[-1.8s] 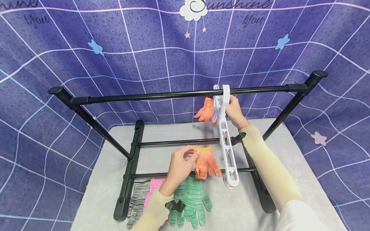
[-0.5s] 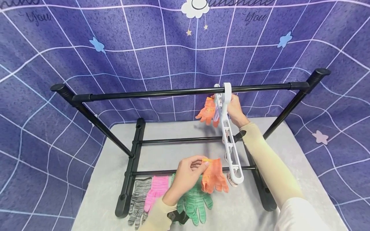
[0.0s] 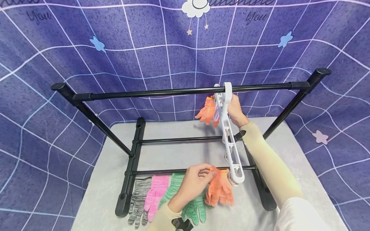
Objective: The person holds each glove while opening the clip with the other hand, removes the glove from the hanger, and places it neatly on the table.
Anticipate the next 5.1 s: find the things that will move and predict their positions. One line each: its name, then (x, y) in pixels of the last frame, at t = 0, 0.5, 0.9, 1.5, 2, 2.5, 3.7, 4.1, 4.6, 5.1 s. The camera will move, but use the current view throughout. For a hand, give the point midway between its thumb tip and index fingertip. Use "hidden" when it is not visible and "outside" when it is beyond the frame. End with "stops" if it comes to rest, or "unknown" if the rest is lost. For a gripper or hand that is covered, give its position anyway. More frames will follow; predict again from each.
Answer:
orange knit glove: (220, 187) (222, 198) (220, 199) (218, 199) stops
left hand: (214, 172) (217, 179) (213, 178) (209, 178) (205, 179) (203, 179) (201, 167) (198, 148) (198, 134) (198, 119)

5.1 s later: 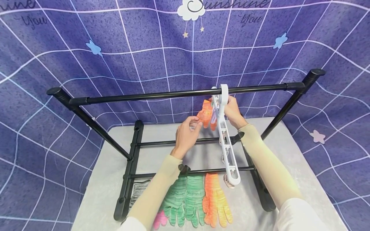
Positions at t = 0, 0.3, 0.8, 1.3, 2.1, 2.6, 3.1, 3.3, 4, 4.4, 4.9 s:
orange knit glove: (206, 115) (207, 115) (207, 116) (208, 116) (208, 118) (207, 120) (207, 120) (208, 119) (208, 121) stops
left hand: (196, 121) (197, 115) (198, 106) (202, 103) (203, 104) (203, 105) (203, 106) stops

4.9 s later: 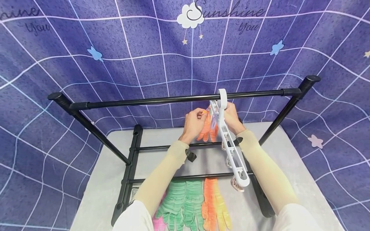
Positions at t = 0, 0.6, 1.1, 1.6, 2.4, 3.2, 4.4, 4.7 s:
orange knit glove: (208, 128) (207, 129) (207, 130) (207, 130) (205, 130) (203, 130) (201, 132) (201, 133)
left hand: (203, 113) (202, 113) (203, 114) (202, 115) (200, 115) (198, 116) (195, 117) (193, 120)

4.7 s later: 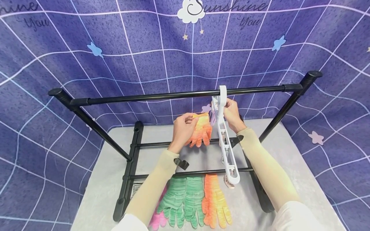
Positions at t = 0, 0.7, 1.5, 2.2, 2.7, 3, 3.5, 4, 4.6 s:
orange knit glove: (201, 130) (201, 139) (211, 158) (219, 181) (232, 195) (235, 200) stops
left hand: (194, 117) (194, 126) (205, 144) (216, 164) (223, 177) (226, 179) (229, 182) (226, 177) (225, 180)

